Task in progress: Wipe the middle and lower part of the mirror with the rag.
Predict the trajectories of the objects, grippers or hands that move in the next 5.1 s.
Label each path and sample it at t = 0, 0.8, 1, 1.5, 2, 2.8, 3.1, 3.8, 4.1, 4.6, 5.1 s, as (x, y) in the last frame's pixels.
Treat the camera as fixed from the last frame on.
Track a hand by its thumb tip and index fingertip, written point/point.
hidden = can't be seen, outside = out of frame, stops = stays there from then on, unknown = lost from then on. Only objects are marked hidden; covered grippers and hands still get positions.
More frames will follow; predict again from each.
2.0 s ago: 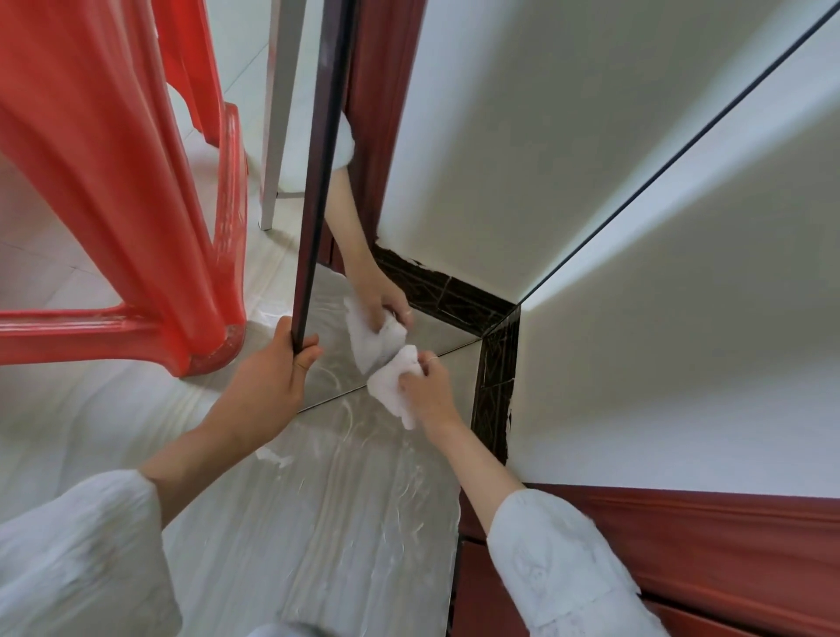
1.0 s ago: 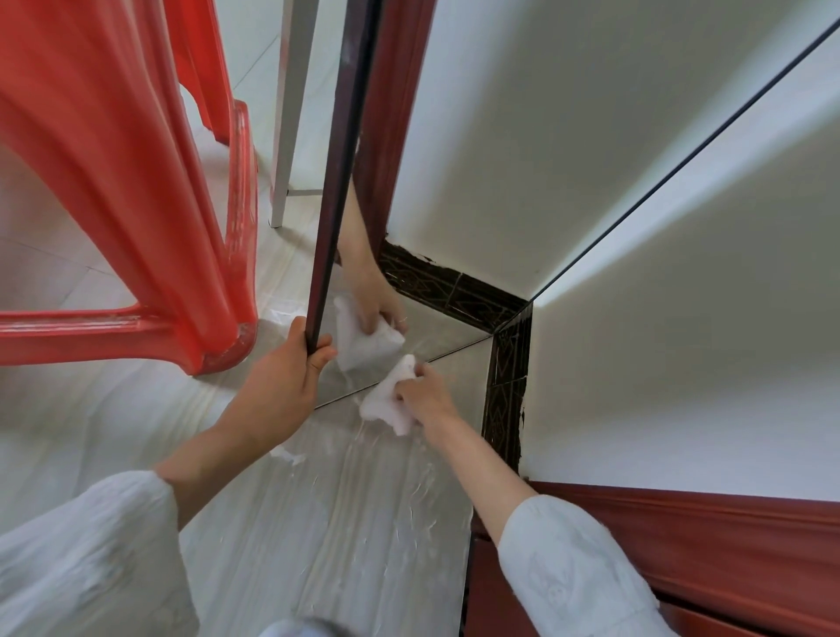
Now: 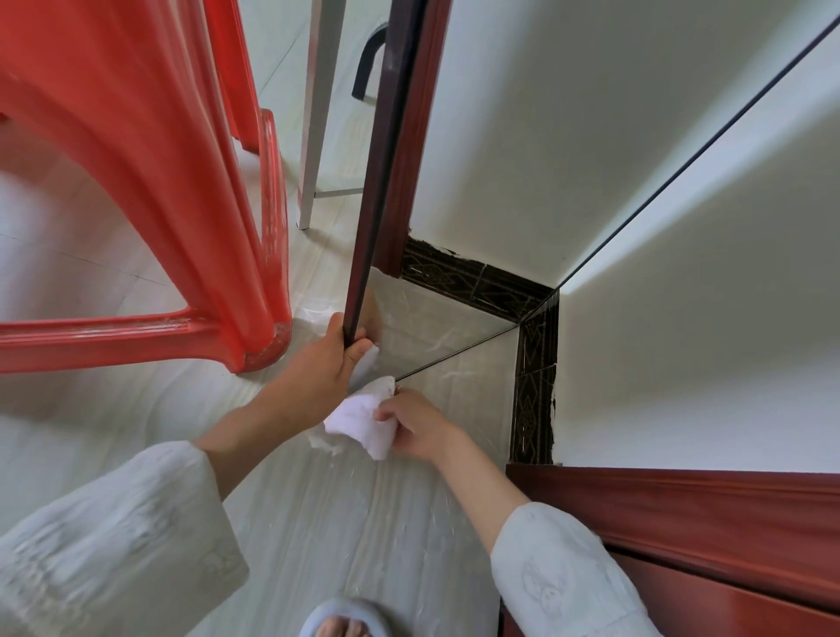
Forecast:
white rag: (362, 418) (368, 416) (444, 370) (344, 405) (407, 399) (437, 405) (426, 410) (432, 400) (411, 418) (401, 429) (415, 320)
black-framed standing mirror: (532, 164) (531, 169) (535, 164) (539, 165) outside outside outside outside outside outside (600, 87)
left hand: (369, 331)/(362, 327) (351, 325)/(354, 333) (351, 325)/(358, 320) (352, 318)/(353, 326) (321, 341)/(321, 360) (418, 400)/(433, 359) (411, 383)/(419, 349) (420, 391)/(421, 386) (392, 410)/(404, 414) (392, 400)/(389, 389) (346, 322)/(371, 280)
right hand: (380, 419)/(370, 400) (380, 401)/(371, 386) (457, 366)/(459, 349) (348, 400)/(331, 381) (429, 392)/(410, 360) (430, 408)/(429, 367) (421, 417)/(429, 351) (429, 404)/(437, 369) (413, 424)/(444, 401) (406, 443)/(411, 415) (403, 317)/(427, 311)

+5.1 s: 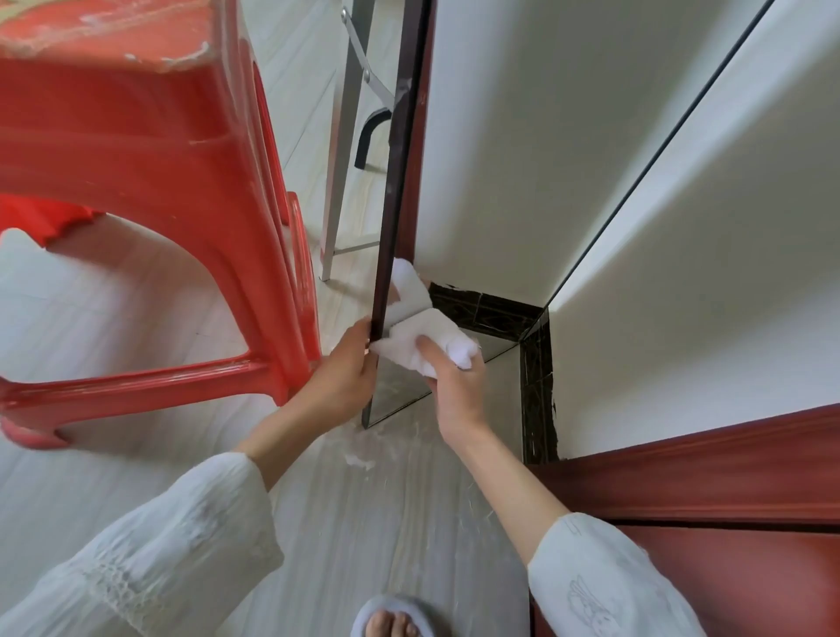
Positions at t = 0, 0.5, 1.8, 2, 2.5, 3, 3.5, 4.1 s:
white rag: (423, 341) (386, 411) (393, 424) (387, 421) (396, 412) (413, 408) (425, 395) (379, 409)
black-framed standing mirror: (528, 171) (500, 215) (498, 228) (499, 228) (499, 226) (502, 222) stops
left hand: (372, 347)/(387, 315) (387, 332)/(384, 340) (385, 330)/(383, 338) (385, 330)/(381, 338) (381, 331)/(378, 343) (384, 331)/(381, 339) (386, 332)/(382, 345) (379, 330)/(376, 340)
right hand: (413, 339)/(431, 334) (385, 412)/(387, 409) (377, 428)/(395, 424) (385, 412)/(399, 404) (396, 417)/(398, 400) (415, 411)/(420, 399) (428, 400)/(420, 399) (389, 400)/(381, 393)

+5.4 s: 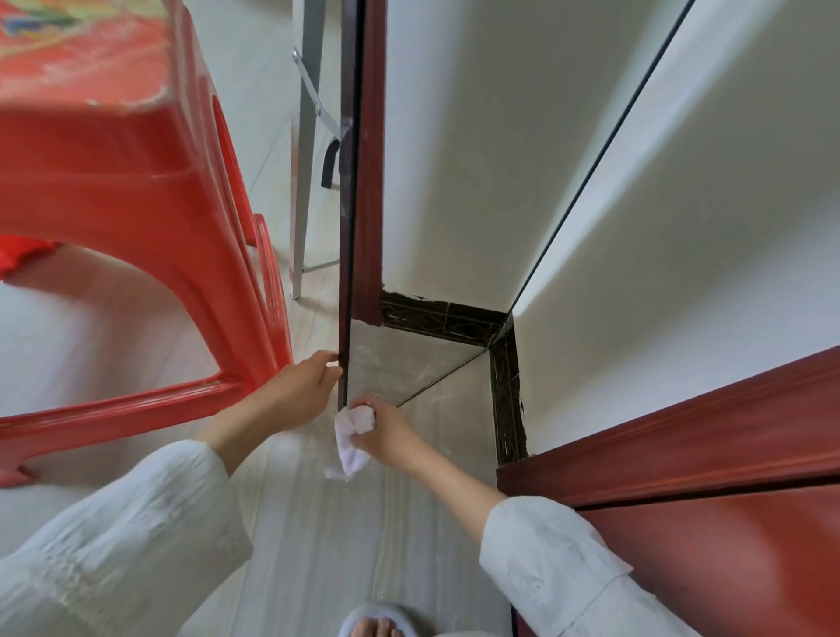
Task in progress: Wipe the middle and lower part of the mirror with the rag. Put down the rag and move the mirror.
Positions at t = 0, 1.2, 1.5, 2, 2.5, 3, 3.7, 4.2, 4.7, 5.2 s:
white rag: (352, 436) outside outside stops
black-framed standing mirror: (475, 177) (475, 177) (475, 177) (475, 177) outside outside outside outside outside outside
left hand: (339, 363)/(341, 352) outside unknown
right hand: (352, 432)/(346, 415) outside unknown

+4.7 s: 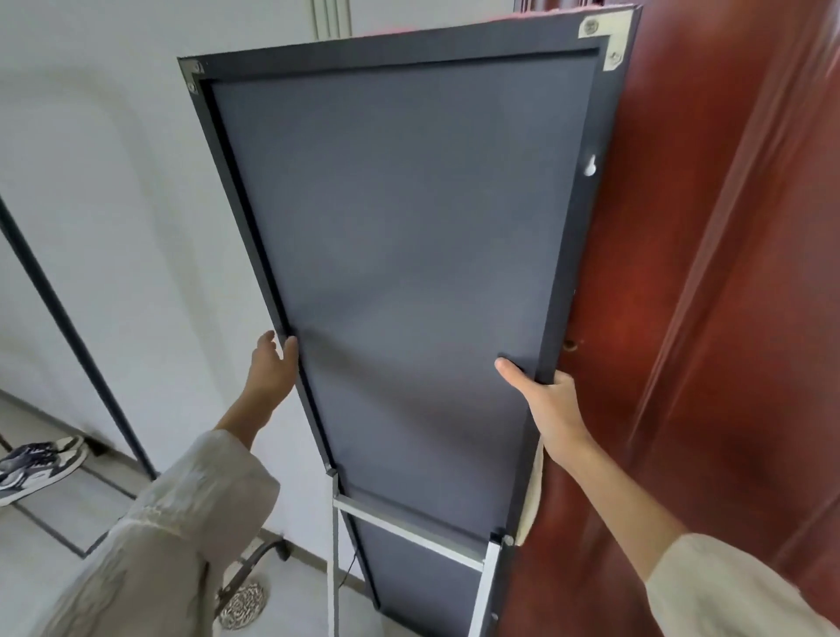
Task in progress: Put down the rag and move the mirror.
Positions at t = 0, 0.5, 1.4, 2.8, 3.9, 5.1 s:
black-framed standing mirror: (413, 355) (422, 336) (456, 344) hidden hidden outside
left hand: (294, 336)/(277, 330) (283, 313)/(291, 322) (329, 423)/(330, 464) unknown
right hand: (491, 362)/(497, 368) (526, 340)/(527, 355) (839, 296)/(816, 372) unknown

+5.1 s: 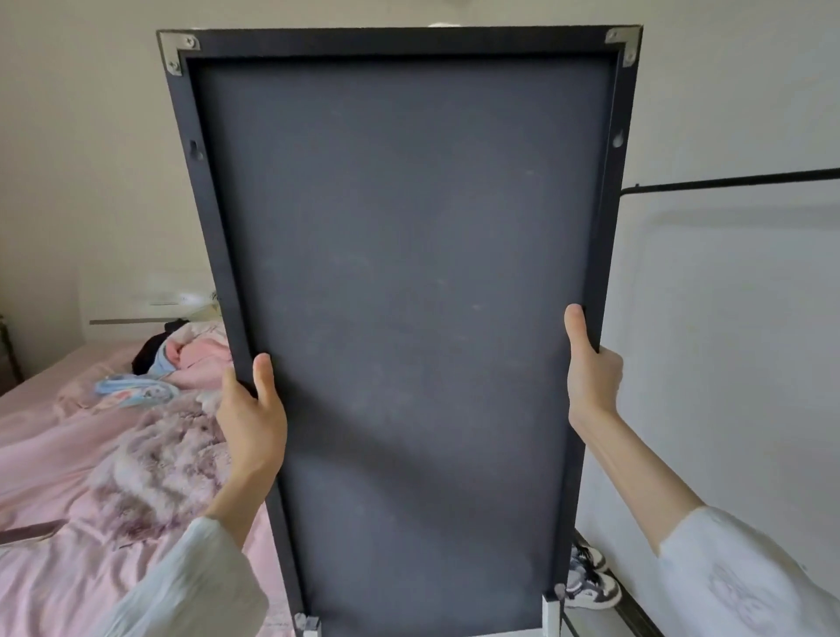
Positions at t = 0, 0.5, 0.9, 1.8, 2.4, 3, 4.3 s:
black-framed standing mirror: (417, 361) (432, 292) (420, 276) (427, 261) (437, 263) (435, 258) (440, 263)
left hand: (253, 352)/(250, 363) (350, 288)/(346, 301) (362, 271)/(360, 281) (391, 255)/(387, 259) (409, 258)/(405, 263) (414, 256)/(410, 261) (424, 261)/(420, 264)
right hand: (568, 301)/(593, 363) (509, 267)/(517, 295) (476, 255)/(482, 275) (463, 247)/(466, 262) (464, 254)/(463, 262) (455, 248)/(454, 256) (446, 256)/(452, 258)

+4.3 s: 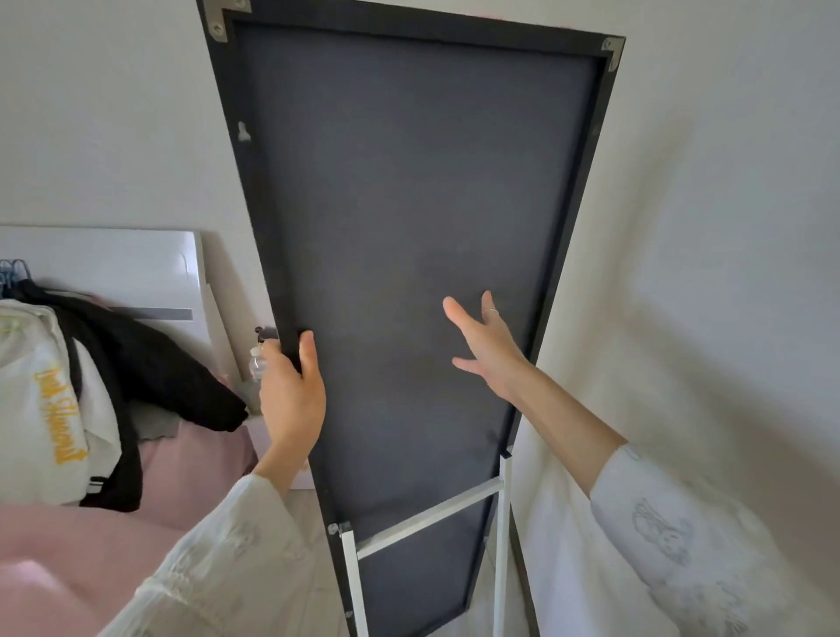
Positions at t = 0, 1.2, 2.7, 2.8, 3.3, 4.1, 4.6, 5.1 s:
black-framed standing mirror: (413, 328) (547, 385) (515, 517) (514, 523) (544, 524) (582, 516) (582, 522) (596, 526)
left hand: (306, 331)/(298, 340) (548, 433)/(520, 425) (519, 610)/(502, 578) (516, 605)/(503, 576) (542, 614)/(535, 565) (598, 617)/(581, 566) (613, 630)/(590, 561) outside/(578, 599)
right hand: (449, 298)/(489, 290) (555, 343)/(552, 298) outside outside outside outside/(559, 628) outside outside

